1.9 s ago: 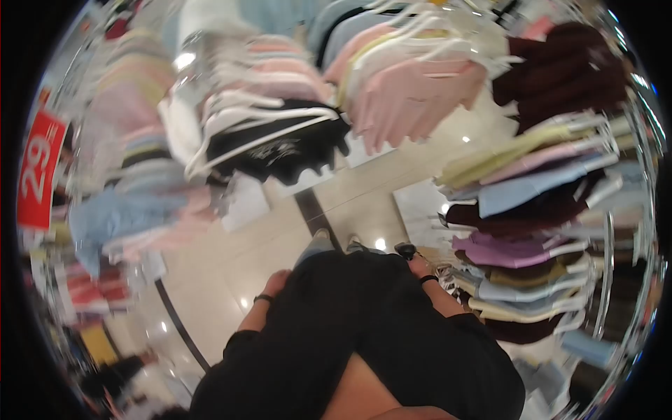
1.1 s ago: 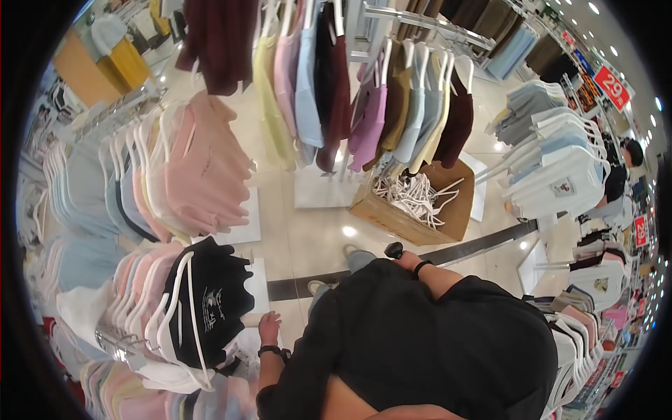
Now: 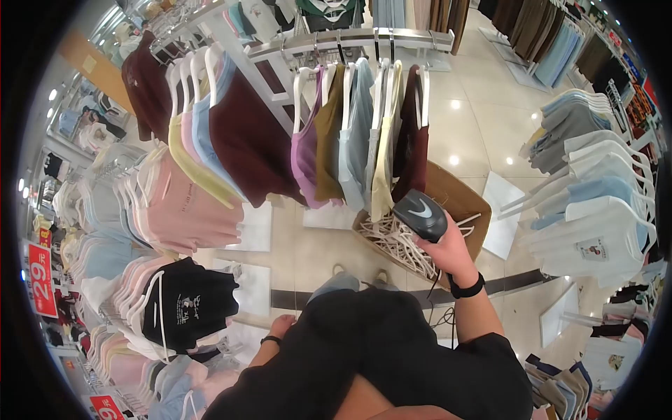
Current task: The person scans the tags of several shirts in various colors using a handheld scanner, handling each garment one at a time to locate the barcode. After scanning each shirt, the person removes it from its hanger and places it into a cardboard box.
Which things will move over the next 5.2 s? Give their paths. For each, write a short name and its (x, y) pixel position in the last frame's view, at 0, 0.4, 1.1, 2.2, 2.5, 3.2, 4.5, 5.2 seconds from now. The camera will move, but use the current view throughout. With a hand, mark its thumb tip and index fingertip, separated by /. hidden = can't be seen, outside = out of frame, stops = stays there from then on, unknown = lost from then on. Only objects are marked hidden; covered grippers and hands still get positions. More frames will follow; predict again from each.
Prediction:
black handheld barcode scanner: (421, 215) (425, 182) (471, 140) (339, 185) (341, 186) (337, 190) (300, 171) (360, 208)
left hand: (295, 317)/(294, 319) (296, 312)/(296, 315) (278, 296)/(279, 296) (343, 213)/(353, 184) (342, 214)/(358, 190) (339, 221)/(354, 196) (308, 197)/(317, 170) (356, 233)/(366, 215)
right hand: (417, 238)/(424, 210) (422, 207)/(443, 167) (458, 123)/(456, 121) (349, 232)/(361, 181) (442, 243)/(445, 244) (405, 296)/(410, 291) (437, 279)/(453, 268) (443, 276)/(452, 279)

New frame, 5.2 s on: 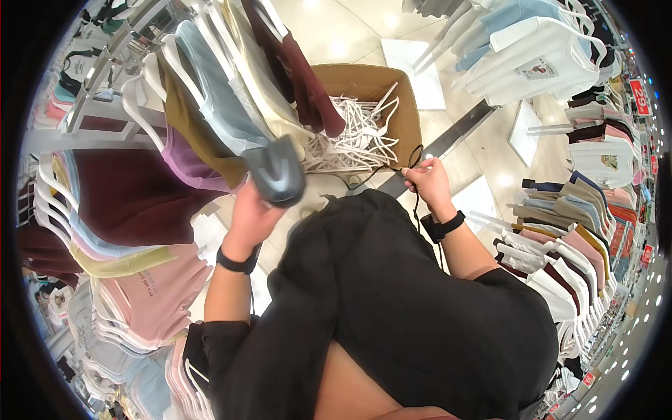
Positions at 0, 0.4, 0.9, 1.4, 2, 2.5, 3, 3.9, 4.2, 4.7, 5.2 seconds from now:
black handheld barcode scanner: (275, 171) (347, 158) (363, 149) (357, 145) (358, 146) (404, 186) (416, 57) (198, 155) (165, 175) (190, 178) (340, 139)
left hand: (291, 199)/(287, 173) (344, 184)/(334, 164) (377, 180)/(360, 161) (373, 176)/(366, 152) (369, 188)/(368, 184) (340, 177)/(344, 175) (359, 203)/(367, 174) (242, 178)/(235, 126) (200, 208)/(194, 134) (229, 211)/(217, 157) (353, 173)/(347, 155)
right hand: (406, 170)/(416, 166) (392, 182)/(398, 177) (371, 192)/(376, 187) (371, 194)/(375, 173) (377, 183)/(381, 158) (440, 201)/(428, 166) (445, 118)/(424, 88) (405, 201)/(406, 197) (394, 204)/(397, 200) (415, 163)/(416, 165) (391, 187)/(378, 183)

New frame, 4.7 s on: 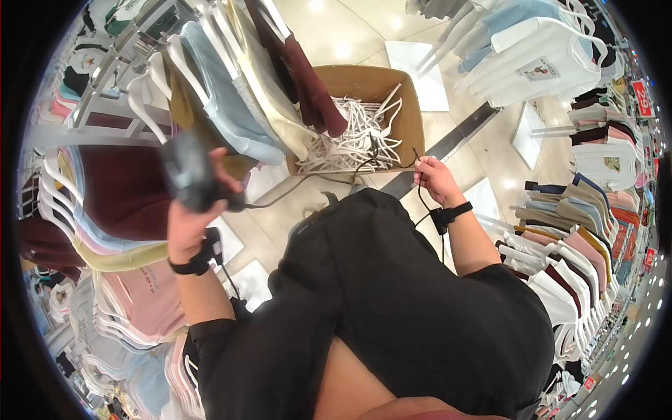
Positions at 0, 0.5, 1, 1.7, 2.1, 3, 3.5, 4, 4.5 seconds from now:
black handheld barcode scanner: (193, 173) (342, 138) (349, 134) (368, 174) (443, 161) (389, 142) (359, 158) (379, 118) (425, 132)
left hand: (230, 205)/(220, 154) (353, 171)/(348, 154) (372, 159)/(374, 149) (353, 174)/(351, 189) (338, 177)/(338, 190) (271, 222)/(273, 222) (283, 244)/(288, 245) (324, 375)/(351, 341) (420, 404)/(444, 383)
right hand: (416, 162)/(417, 165) (390, 185)/(377, 181) (372, 180)/(378, 162) (391, 191)/(386, 173) (475, 174)/(463, 159) (401, 166)/(402, 153) (373, 185)/(369, 173) (379, 154)/(373, 132) (423, 183)/(403, 146)

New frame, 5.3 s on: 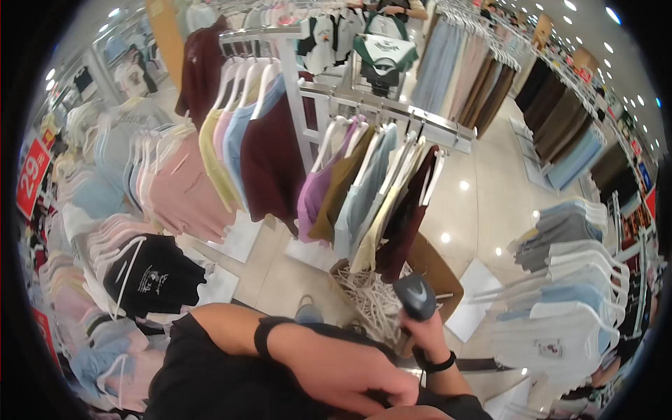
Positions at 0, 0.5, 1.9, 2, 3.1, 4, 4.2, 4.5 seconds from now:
black handheld barcode scanner: (415, 296) (401, 227) (477, 344) (475, 353) (400, 334) (454, 262) (445, 208) (444, 165)
maroon shirt with white print: (406, 218) (406, 218) (431, 297) (426, 305) (330, 318) (286, 288) (271, 279) (284, 290)
white plastic hanger: (432, 176) (432, 176) (462, 278) (452, 284) (352, 309) (425, 254) (430, 205) (429, 163)
left hand: outside/(394, 410) (315, 283)/(323, 277) (387, 278)/(400, 249) (397, 279)/(410, 247) (286, 296)/(288, 294) (285, 290)/(284, 291) (280, 288)/(279, 291) (274, 289)/(272, 291)
right hand: (400, 319)/(404, 306) (395, 251)/(413, 226) (465, 353)/(482, 333) (462, 361)/(477, 341) (385, 346)/(392, 320) (435, 277)/(443, 272) (432, 230)/(443, 219) (431, 184)/(439, 187)

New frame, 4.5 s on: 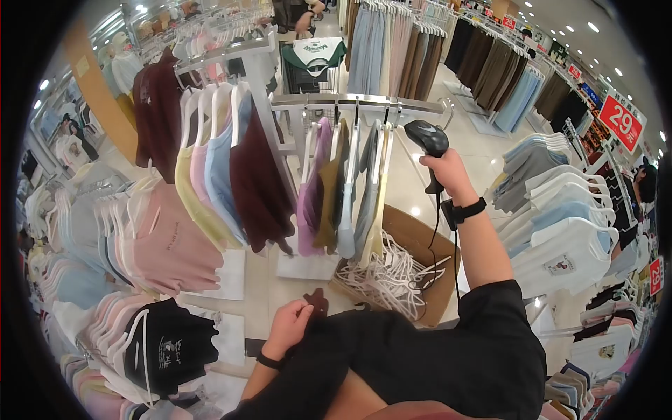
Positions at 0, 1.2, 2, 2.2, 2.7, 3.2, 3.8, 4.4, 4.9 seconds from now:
black handheld barcode scanner: (427, 140) (406, 300) (404, 286) (416, 289) (434, 265) (377, 311) (427, 281) (476, 259) (472, 256)
maroon shirt with white print: (313, 307) (344, 297) (354, 288) (370, 287) (353, 285) (370, 256) (396, 268) (439, 256) (439, 254)
white plastic hanger: (412, 142) (411, 169) stops
left hand: (311, 308)/(309, 311) (341, 278)/(349, 285) (347, 316)/(340, 277) (361, 313)/(361, 287) (331, 296)/(333, 273) (354, 302)/(358, 269) (301, 308)/(296, 304) (290, 345)/(286, 348) (294, 338)/(293, 340)
right hand: (422, 160)/(427, 160) (402, 321)/(389, 273) (392, 318)/(380, 279) (404, 322)/(391, 274) (420, 288)/(420, 257) (382, 328)/(366, 302) (415, 304)/(413, 273) (455, 278)/(466, 246) (453, 277)/(464, 248)

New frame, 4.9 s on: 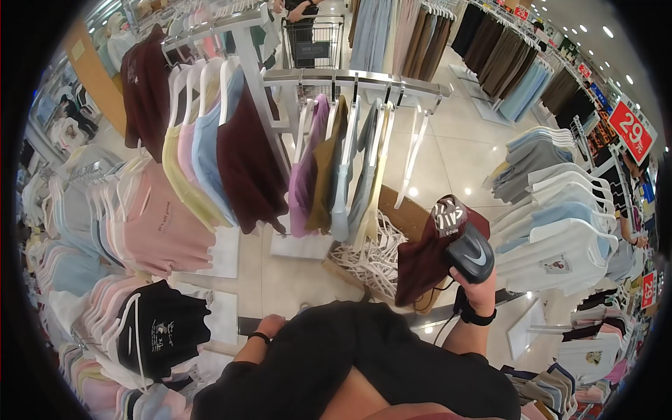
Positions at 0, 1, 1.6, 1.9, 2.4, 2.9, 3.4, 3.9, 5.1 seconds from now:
black handheld barcode scanner: (470, 253) (477, 238) (496, 139) (452, 72) (452, 80) (444, 40) (469, 97) (432, 272) (420, 262)
maroon shirt with white print: (436, 247) (458, 222) (463, 147) (419, 129) (416, 128) (425, 110) (421, 117) stops
purple top: (304, 176) (304, 176) (304, 176) (304, 176) (304, 176) (304, 176) (304, 176) (308, 173) (302, 237)
white plastic hanger: (304, 128) (304, 128) (304, 128) (304, 128) (304, 128) (304, 128) (304, 128) (304, 128) (282, 167)
left hand: (284, 321)/(283, 323) (287, 326)/(285, 329) (287, 329)/(288, 334) (293, 345)/(293, 344) (287, 342)/(288, 346) (285, 332)/(287, 333) (278, 329)/(279, 330) (292, 203)/(282, 193) (289, 231)/(289, 232)
right hand: (449, 274)/(462, 243) (459, 256)/(474, 229) (483, 163)/(488, 129) (448, 95)/(449, 86) (444, 96)/(448, 92) (436, 57)/(446, 57) (457, 114)/(454, 98) (422, 290)/(421, 275) (407, 279)/(407, 269)

